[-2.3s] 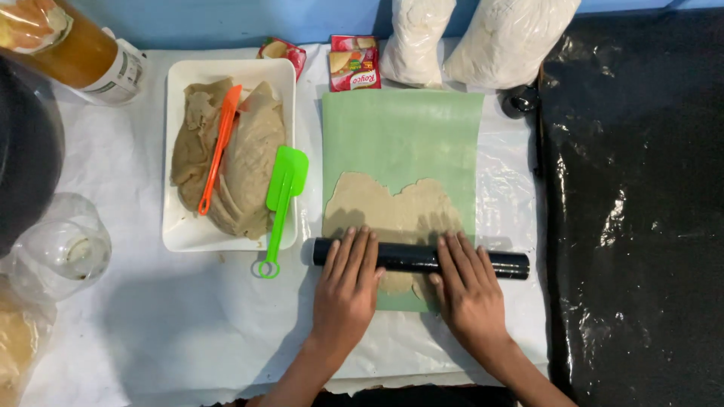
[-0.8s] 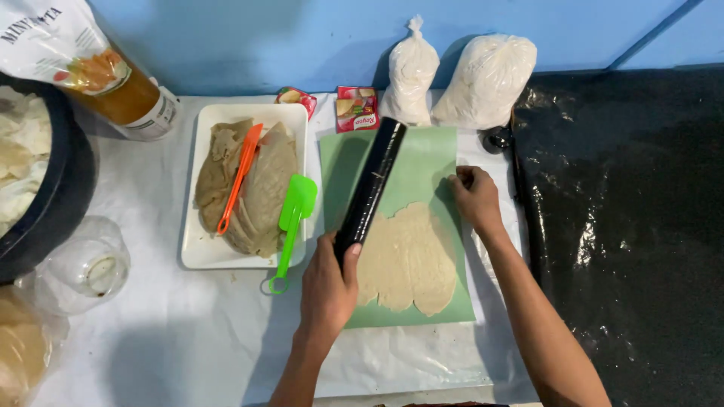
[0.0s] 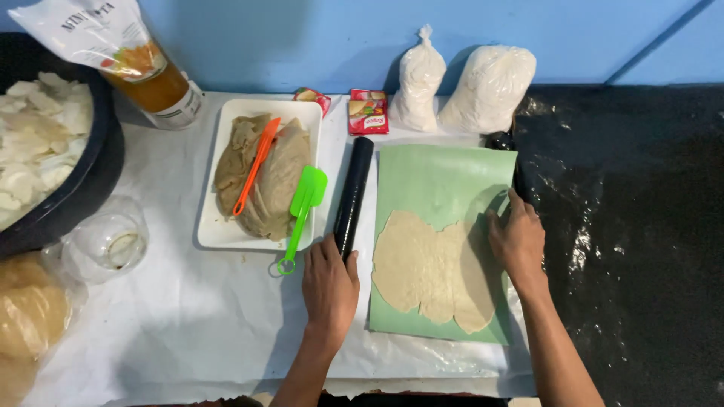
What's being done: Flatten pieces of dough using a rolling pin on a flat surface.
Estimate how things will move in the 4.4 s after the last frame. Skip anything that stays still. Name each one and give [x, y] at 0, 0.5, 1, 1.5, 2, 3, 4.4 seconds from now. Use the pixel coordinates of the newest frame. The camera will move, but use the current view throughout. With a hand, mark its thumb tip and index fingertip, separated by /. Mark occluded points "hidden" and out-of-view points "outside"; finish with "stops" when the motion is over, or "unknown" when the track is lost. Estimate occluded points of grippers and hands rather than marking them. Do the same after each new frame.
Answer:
black rolling pin: [353, 203] [344, 189] stops
green spatula: [302, 215] [306, 208] [284, 208] [285, 212] [287, 219] [288, 203] [299, 209]
left hand: [356, 254]/[332, 236] [304, 236]/[294, 233] [271, 240]/[266, 236] [278, 229]/[268, 246] [282, 234]/[278, 259] [279, 222]/[268, 237] [296, 225]/[303, 253]
right hand: [491, 213]/[512, 190] [366, 254]/[371, 224] [334, 227]/[345, 186] [312, 248]/[321, 212] [309, 246]/[321, 211] [311, 243]/[320, 208] [335, 205]/[340, 181]

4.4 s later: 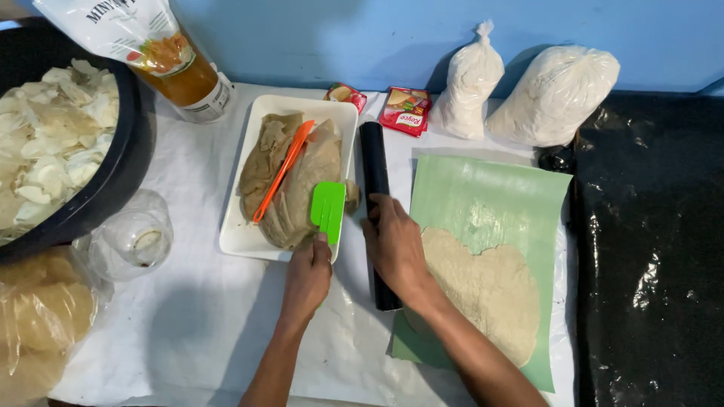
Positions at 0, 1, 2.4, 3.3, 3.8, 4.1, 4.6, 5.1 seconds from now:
black rolling pin: [379, 209] [379, 209] [390, 211] [431, 244] [466, 273] [465, 268] [466, 246] [468, 276]
green spatula: [327, 219] [323, 235] [332, 232] stops
flattened sheet of dough: [477, 294] [477, 294] [477, 294] [471, 307] [480, 299] stops
small lump of dough: [352, 196] hidden [482, 254] [477, 265] [477, 265] [477, 265] [477, 265] hidden
left hand: [323, 237]/[328, 266] [331, 256]/[334, 271] [413, 274]/[381, 253] [382, 302]/[370, 262] [429, 295]/[435, 267] [439, 286]/[431, 243] [452, 254]/[438, 214] [447, 294]/[452, 262]
right hand: [367, 222]/[373, 196] [359, 222]/[355, 212] [495, 277]/[496, 265] [506, 189]/[512, 166] [504, 293]/[514, 258] [500, 281]/[510, 239] [505, 215]/[525, 184] [508, 290]/[524, 260]

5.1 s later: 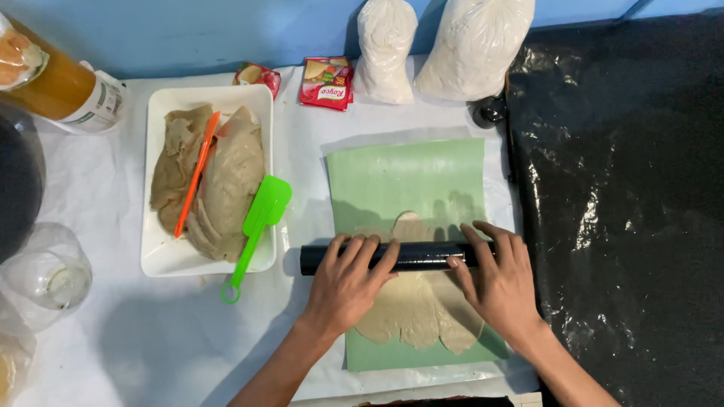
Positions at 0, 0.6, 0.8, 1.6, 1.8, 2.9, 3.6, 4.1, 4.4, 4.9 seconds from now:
black rolling pin: [407, 256] [412, 228] [412, 219] [403, 278] [405, 266] [405, 237] [403, 226] [403, 251] [402, 233] [401, 197]
green plastic sheet: [414, 251] [414, 251] [414, 251] [414, 251] [414, 251] [414, 251] [407, 277] stops
flattened sheet of dough: [416, 289] [416, 289] [416, 289] [416, 289] [416, 289] [416, 289] [403, 307] [402, 303] stops
left hand: [392, 275]/[392, 242] [408, 210]/[387, 164] [408, 198]/[383, 156] [396, 297]/[386, 258] [396, 269]/[380, 227] [394, 223]/[376, 183] [391, 248]/[380, 211] [386, 276]/[378, 245] [389, 238]/[373, 197] [394, 164]/[368, 117]
right hand: [453, 260]/[466, 226] [448, 188]/[462, 148] [441, 169]/[452, 128] [438, 286]/[455, 248] [437, 263]/[455, 222] [434, 215]/[448, 174] [431, 171]/[433, 160] [432, 267]/[441, 233] [434, 233]/[443, 193] [433, 159]/[440, 145]

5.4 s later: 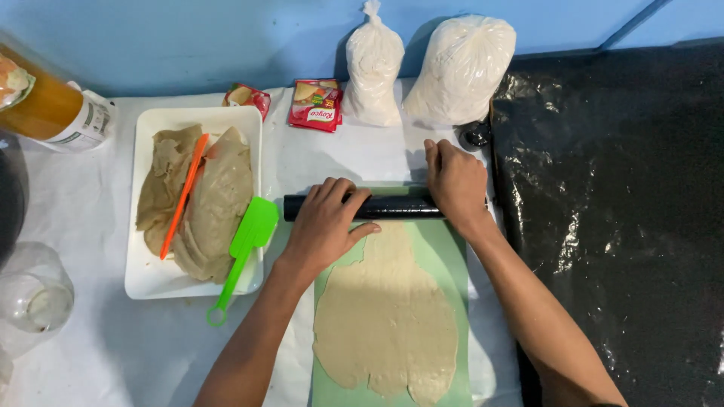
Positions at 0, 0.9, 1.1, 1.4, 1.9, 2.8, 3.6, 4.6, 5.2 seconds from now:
black rolling pin: [386, 207] [394, 230] [396, 244] [397, 260] [317, 198] [302, 213] stops
green spatula: [247, 251] [247, 251] [247, 251] [247, 251] [247, 251] [260, 232] [246, 211] [255, 219] [259, 212]
left hand: [380, 226]/[365, 192] [374, 263]/[370, 219] [357, 281]/[369, 243] [367, 282]/[362, 249] [317, 256]/[292, 232] [260, 266]/[242, 254] [243, 241]/[228, 244] [255, 226]/[268, 242] [256, 227]/[269, 256]
right hand: [428, 143]/[440, 162] [423, 240]/[442, 196] [429, 270]/[440, 227] [436, 276]/[449, 248] [458, 218]/[462, 182] [336, 241]/[328, 223] [272, 251]/[284, 238] [275, 256]/[279, 239] [282, 255]/[281, 236]

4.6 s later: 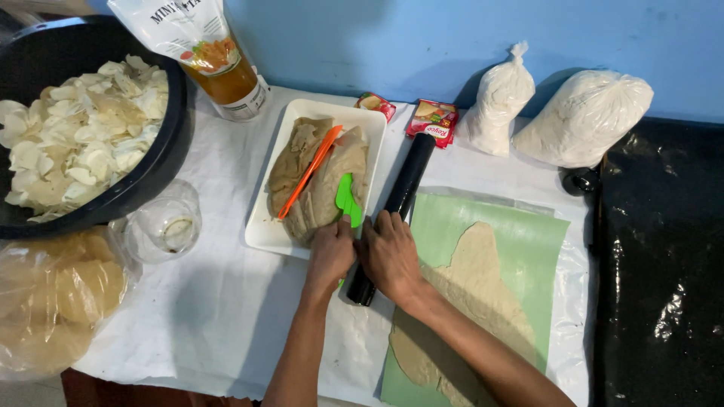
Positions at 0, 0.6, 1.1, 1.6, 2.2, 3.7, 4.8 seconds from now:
green plastic sheet: [475, 308] [475, 308] [475, 308] [475, 299] [469, 296] [466, 296] [462, 298]
green spatula: [347, 209] [355, 203] [427, 250] [479, 282] [501, 299] [502, 302] [366, 195]
small lump of dough: hidden [373, 177] [459, 216] [514, 254] [521, 259] [509, 262] [509, 262]
left hand: [347, 215]/[351, 233] [349, 216]/[353, 243] [420, 279]/[427, 282] [461, 334]/[461, 285] [495, 358]/[485, 300] [474, 360]/[488, 305] [364, 234]/[356, 200]
right hand: [360, 245]/[367, 231] [365, 246]/[369, 229] [523, 223]/[533, 199] [535, 229]/[555, 219] [529, 230]/[550, 216] [527, 232]/[546, 220] [528, 234]/[547, 223]

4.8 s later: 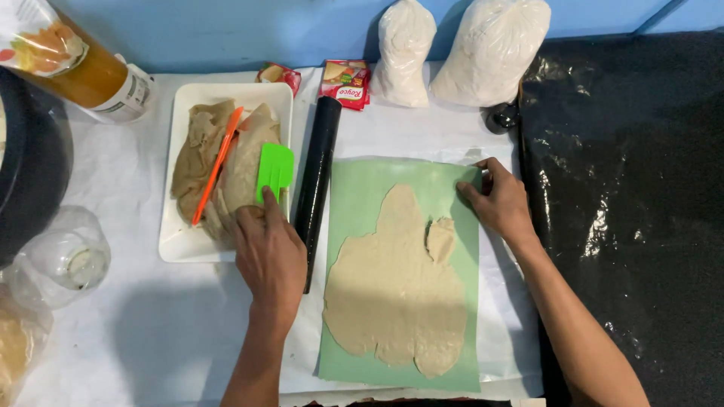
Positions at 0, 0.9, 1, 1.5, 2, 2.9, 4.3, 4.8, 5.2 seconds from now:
black rolling pin: [313, 192] [377, 199] [386, 218] [412, 250] [401, 234] [411, 258] [413, 298] [411, 260] [412, 236]
green plastic sheet: [403, 269] [390, 275] [386, 275] [382, 278] [382, 278] [382, 278] [382, 278] [382, 278] [387, 268]
green spatula: [273, 184] [282, 199] stops
left hand: [285, 227]/[267, 191] [345, 268]/[324, 228] [349, 274]/[338, 234] [378, 285]/[382, 242] [396, 233]/[360, 192] [407, 274]/[401, 241] [384, 314]/[390, 283] [411, 230]/[398, 188] [411, 212]/[387, 175]
right hand: [460, 189]/[477, 174] [455, 185]/[466, 173] [454, 188]/[464, 182] [444, 236]/[441, 202] [420, 189]/[425, 147] [454, 222]/[465, 190] [452, 324]/[465, 293] [454, 239]/[473, 200] [453, 192]/[459, 166]

